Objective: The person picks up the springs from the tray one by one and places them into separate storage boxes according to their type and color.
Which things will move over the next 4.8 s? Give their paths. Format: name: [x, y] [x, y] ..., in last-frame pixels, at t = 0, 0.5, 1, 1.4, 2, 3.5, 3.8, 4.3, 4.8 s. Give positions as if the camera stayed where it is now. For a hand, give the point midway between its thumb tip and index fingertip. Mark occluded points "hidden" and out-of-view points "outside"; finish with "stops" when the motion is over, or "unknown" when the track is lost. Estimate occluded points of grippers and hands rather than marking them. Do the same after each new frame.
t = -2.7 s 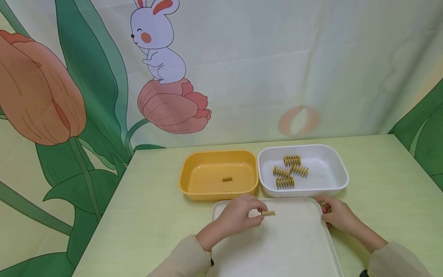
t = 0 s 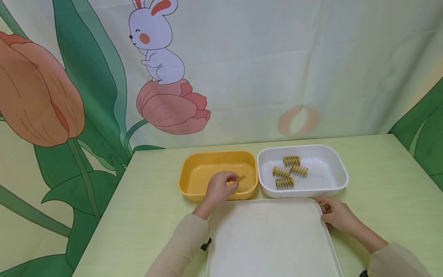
small yellow spring: [240, 178] [241, 176] [240, 176] [240, 177] [239, 176] [239, 189] stops
left hand: [232, 176] [232, 174] [232, 173] [231, 173] [231, 174] [228, 173] [227, 173] [223, 171] [212, 161]
right hand: [302, 203] [302, 203] [303, 203] [303, 203] [303, 203] [303, 203] [303, 202] [305, 197] [308, 184]

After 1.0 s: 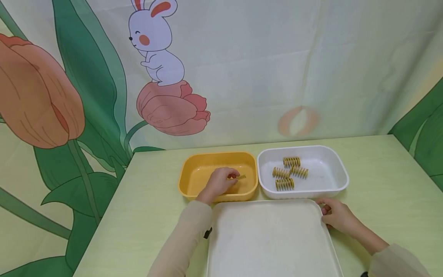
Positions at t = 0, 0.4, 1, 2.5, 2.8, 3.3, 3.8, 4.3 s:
small yellow spring: [240, 177] [240, 178] [239, 177] [239, 190] stops
left hand: [232, 174] [231, 174] [231, 175] [228, 174] [227, 174] [223, 172] [212, 162] [204, 158]
right hand: [303, 204] [303, 204] [303, 204] [303, 204] [303, 203] [305, 198] [308, 185] [316, 171]

